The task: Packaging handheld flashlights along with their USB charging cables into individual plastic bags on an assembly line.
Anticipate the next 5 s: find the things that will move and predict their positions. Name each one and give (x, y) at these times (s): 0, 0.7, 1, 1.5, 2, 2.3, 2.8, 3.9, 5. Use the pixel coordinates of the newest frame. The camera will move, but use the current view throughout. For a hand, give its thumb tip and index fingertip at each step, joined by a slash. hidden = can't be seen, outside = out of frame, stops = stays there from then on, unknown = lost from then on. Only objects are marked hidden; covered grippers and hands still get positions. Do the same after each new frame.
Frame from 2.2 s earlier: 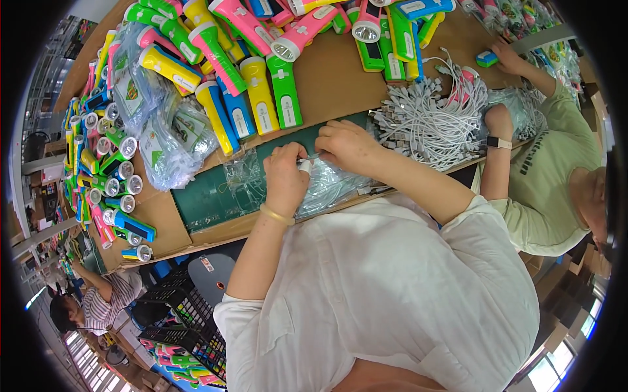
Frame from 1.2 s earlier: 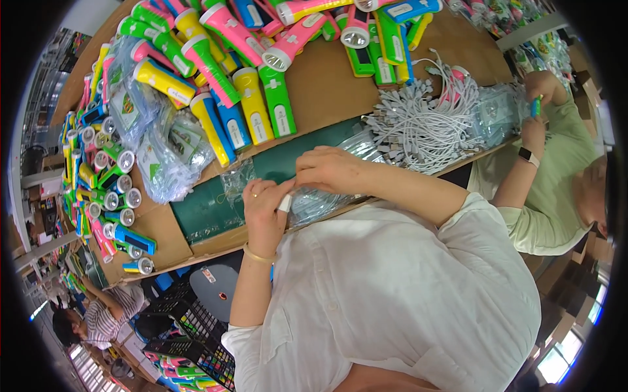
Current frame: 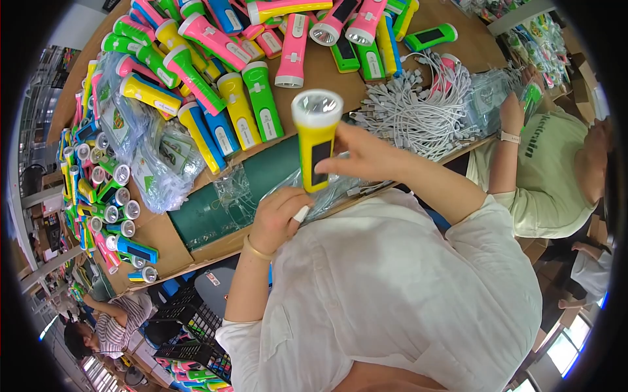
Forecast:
yellow and green flashlight: (316, 140) (321, 181) (329, 174) (325, 176) (308, 191) (293, 200) (304, 197) (383, 32) hidden
clear plastic bag: (322, 196) (320, 168) (325, 164) (322, 167) (304, 175) (290, 182) (301, 185) (379, 24) hidden
clear plastic bag: hidden hidden hidden hidden hidden hidden hidden (321, 168) (303, 179)
white USB cable: hidden hidden (405, 117) (346, 125) (313, 172) hidden hidden hidden hidden
left hand: (299, 210)/(308, 201) (290, 198)/(292, 191) (291, 198)/(292, 191) (287, 196)/(286, 186) (280, 201)/(281, 192) (277, 210)/(274, 197) (272, 215)/(267, 210) (288, 180)/(287, 182) (278, 192)/(276, 181)
right hand: (318, 170)/(307, 130) (340, 168)/(333, 155) (411, 118)/(416, 115) (395, 120)/(403, 126) (328, 176)/(334, 168) (307, 199)/(301, 185) (316, 181)/(317, 171) (411, 9)/(404, 11) (302, 176)/(288, 170)

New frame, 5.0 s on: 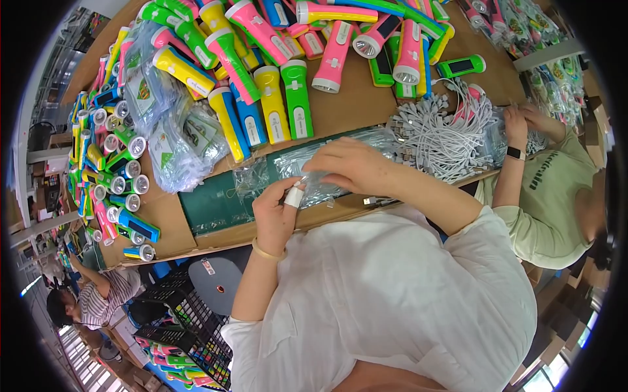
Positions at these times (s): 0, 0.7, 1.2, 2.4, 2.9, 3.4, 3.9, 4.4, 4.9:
pink and yellow flashlight: (333, 57) (333, 57) (334, 91) (347, 189) (342, 189) (344, 190) (328, 198) (323, 210) (359, 156)
clear plastic bag: (322, 181) (338, 171) (334, 173) (341, 177) (337, 177) (340, 179) (324, 182) (321, 189) (353, 146)
white USB cable: hidden hidden hidden hidden (428, 131) (360, 161) (331, 186) hidden hidden
left hand: (299, 190)/(298, 179) (315, 214)/(320, 208) (317, 212)/(321, 205) (313, 200)/(310, 194) (307, 199)/(304, 193) (305, 203)/(301, 198) (297, 203)/(293, 196) (296, 208)/(294, 201) (294, 183)/(294, 180)
right hand: (325, 178)/(313, 170) (355, 94)/(340, 80) (333, 108)/(321, 72) (435, 130)/(439, 125) (434, 132)/(437, 127) (414, 151)/(426, 154) (338, 192)/(349, 180) (317, 205)/(317, 194) (404, 125)/(403, 121)

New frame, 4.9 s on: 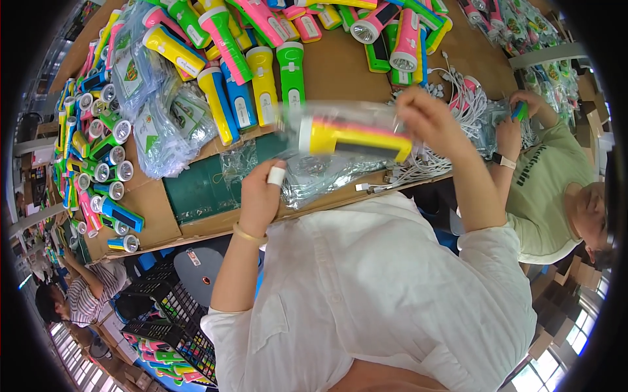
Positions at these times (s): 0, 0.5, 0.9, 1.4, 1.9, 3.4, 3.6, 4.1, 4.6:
green and blue flashlight: (291, 79) (291, 79) (291, 79) (291, 79) (291, 79) (289, 56) (309, 61) (317, 154) (325, 181)
clear plastic bag: (329, 179) (329, 179) (338, 165) (322, 172) (318, 180) (331, 165) (324, 160) (319, 183) (337, 162)
left hand: (283, 168)/(283, 166) (312, 151)/(314, 136) (312, 157)/(322, 142) (289, 167)/(288, 158) (286, 173)/(282, 164) (320, 186)/(325, 182) (299, 191)/(311, 185) (302, 195)/(307, 188) (296, 203)/(309, 197)
right hand: (401, 110)/(400, 107) (472, 16)/(476, 4) (336, 145)/(336, 138) (323, 155)/(312, 149) (314, 167)/(300, 166) (291, 99)/(298, 64) (322, 84)/(326, 67) (334, 177)/(321, 143) (352, 183)/(336, 171)

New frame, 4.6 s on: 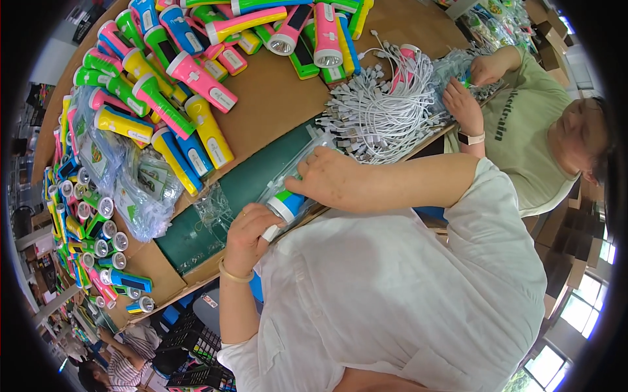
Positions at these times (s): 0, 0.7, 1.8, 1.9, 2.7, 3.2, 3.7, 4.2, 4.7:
green and blue flashlight: (289, 201) (301, 183) (302, 185) (302, 185) (295, 193) (284, 206) (294, 200) (295, 203) (290, 211)
clear plastic bag: (296, 178) (294, 176) (292, 178) (292, 178) (285, 185) (282, 194) (283, 196) (289, 189) (296, 200)
white USB cable: hidden (375, 87) (315, 113) (312, 116) (287, 174) hidden hidden hidden hidden
left hand: (270, 229)/(278, 221) (261, 219)/(265, 206) (262, 214)/(256, 209) (262, 214)/(256, 209) (261, 214)/(254, 214) (261, 224)/(258, 216) (257, 231)/(254, 224) (262, 208)/(261, 197) (264, 191)/(269, 180)
right hand: (318, 193)/(300, 186) (394, 88)/(390, 87) (329, 113)/(329, 112) (325, 114)/(325, 112) (305, 168)/(303, 161) (281, 205)/(272, 196) (306, 180)/(306, 173) (316, 178)/(308, 174) (322, 201)/(319, 193)

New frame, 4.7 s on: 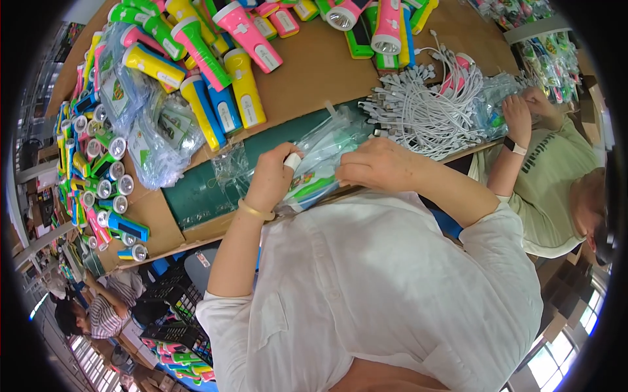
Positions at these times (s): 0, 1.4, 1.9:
clear plastic bag: hidden (312, 169) (295, 188)
left hand: (286, 165)/(294, 155) (284, 180)/(284, 172) (273, 187)/(268, 179)
right hand: (347, 188)/(345, 179) (329, 154)/(326, 149) (292, 176)/(279, 176)

